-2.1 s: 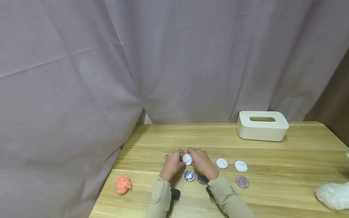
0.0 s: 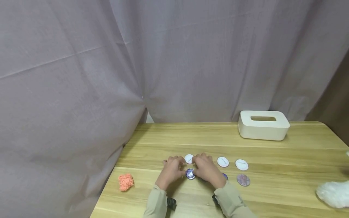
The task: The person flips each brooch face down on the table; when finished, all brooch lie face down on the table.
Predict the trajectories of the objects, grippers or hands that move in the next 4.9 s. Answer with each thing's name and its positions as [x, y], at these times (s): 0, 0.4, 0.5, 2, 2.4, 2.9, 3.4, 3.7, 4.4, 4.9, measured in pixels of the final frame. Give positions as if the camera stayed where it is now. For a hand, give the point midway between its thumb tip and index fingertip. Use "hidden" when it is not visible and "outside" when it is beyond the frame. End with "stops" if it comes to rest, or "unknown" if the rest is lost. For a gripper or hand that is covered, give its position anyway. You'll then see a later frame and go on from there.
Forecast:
left hand: [192, 167] [193, 172] [193, 173] [192, 175] [192, 171] [193, 171] [192, 170] [192, 171] [193, 174] [195, 171]
right hand: [198, 168] [201, 173] [202, 174] [203, 175] [202, 173] [201, 171] [198, 169] [198, 171] [200, 172] [201, 171]

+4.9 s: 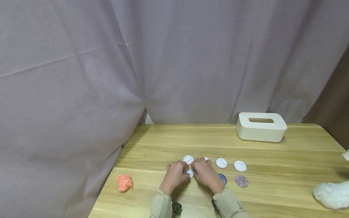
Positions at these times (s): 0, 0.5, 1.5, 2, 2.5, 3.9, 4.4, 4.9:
left hand: [194, 172] [200, 171] [203, 177] [203, 178] [205, 178] [205, 174] [206, 176] [206, 177]
right hand: [200, 171] [206, 173] [212, 180] [212, 181] [214, 179] [213, 173] [214, 175] [215, 176]

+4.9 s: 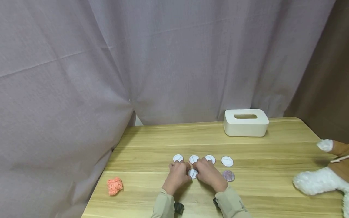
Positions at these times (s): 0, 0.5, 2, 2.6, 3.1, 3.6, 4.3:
left hand: [195, 174] [198, 171] [209, 177] [210, 177] [210, 176] [211, 172] [211, 171]
right hand: [203, 173] [204, 171] [218, 177] [220, 177] [219, 177] [219, 173] [218, 171]

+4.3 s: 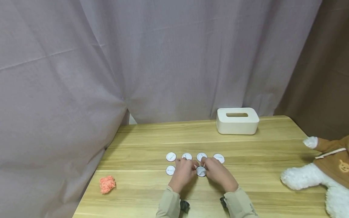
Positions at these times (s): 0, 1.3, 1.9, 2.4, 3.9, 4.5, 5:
left hand: [203, 169] [202, 170] [205, 167] [216, 169] [221, 175] [221, 173] [221, 170]
right hand: [209, 169] [209, 170] [213, 167] [222, 168] [228, 174] stops

